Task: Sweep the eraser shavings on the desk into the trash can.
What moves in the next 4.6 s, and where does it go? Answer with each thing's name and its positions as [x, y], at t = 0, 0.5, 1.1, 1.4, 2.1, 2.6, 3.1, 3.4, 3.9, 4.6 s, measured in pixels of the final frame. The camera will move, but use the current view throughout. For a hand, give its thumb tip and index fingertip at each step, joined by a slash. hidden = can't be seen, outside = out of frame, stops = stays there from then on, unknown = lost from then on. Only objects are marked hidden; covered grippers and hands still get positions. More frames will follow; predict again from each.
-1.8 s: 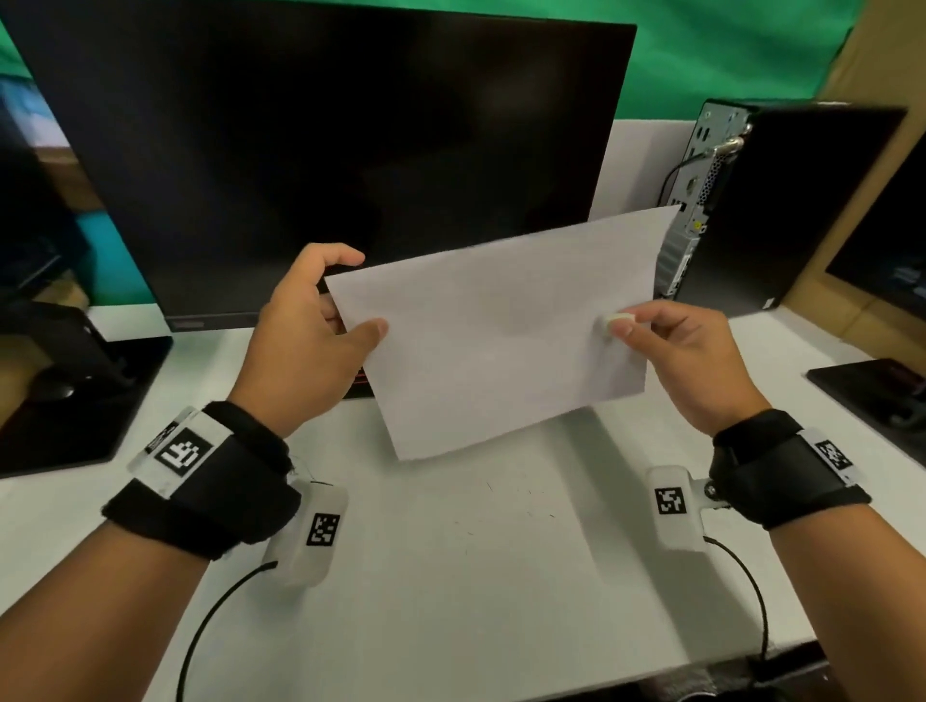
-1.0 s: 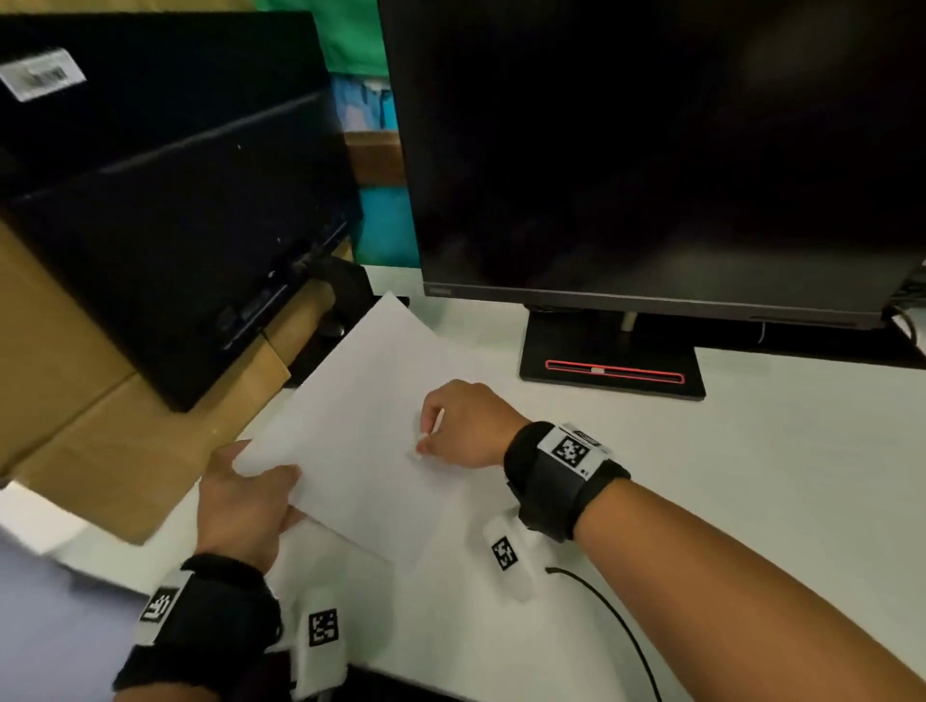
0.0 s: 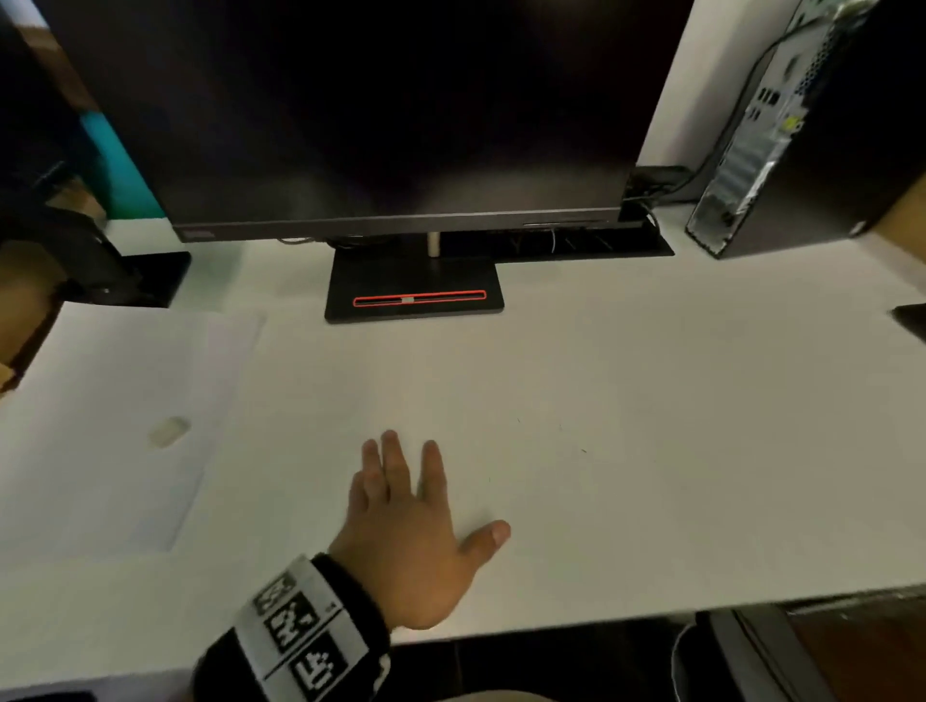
dark eraser shavings: hidden hidden hidden [568, 454] [562, 458] [559, 460] [549, 460] [543, 461] [533, 461] hidden

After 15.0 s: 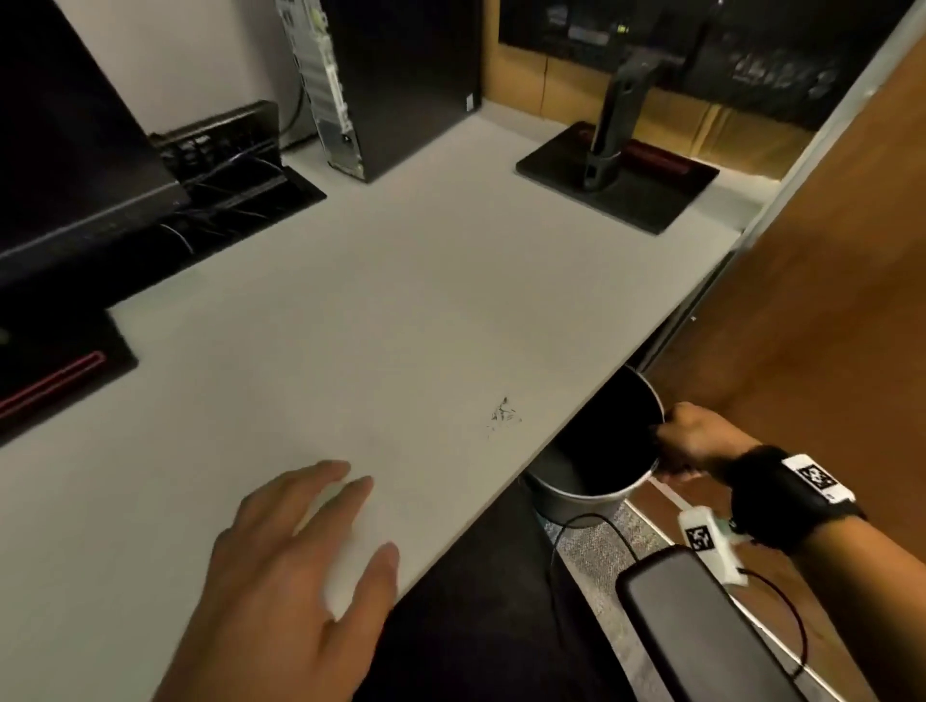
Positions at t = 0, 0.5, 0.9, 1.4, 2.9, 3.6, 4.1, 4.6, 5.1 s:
dark eraser shavings: [503, 414] [525, 399] [540, 388] hidden hidden hidden hidden hidden hidden
round metal trash can: [596, 446] [623, 439] [628, 443] [636, 433] [660, 407] [603, 450] [607, 450] [622, 445] [609, 450]
left hand: [393, 548]/[374, 488] [617, 439]/[513, 375] [594, 385]/[486, 346] [648, 419]/[571, 351] [683, 437]/[645, 371] [466, 372]/[370, 339] [560, 379]/[493, 321] [599, 380]/[533, 330] [477, 339]/[375, 321]
right hand: [653, 439]/[658, 467] [676, 447]/[694, 478] [681, 436]/[693, 467] [682, 429]/[689, 465] [682, 433]/[688, 464] [682, 436]/[693, 468] [682, 437]/[688, 473] [680, 433]/[687, 466] [684, 443]/[688, 480]

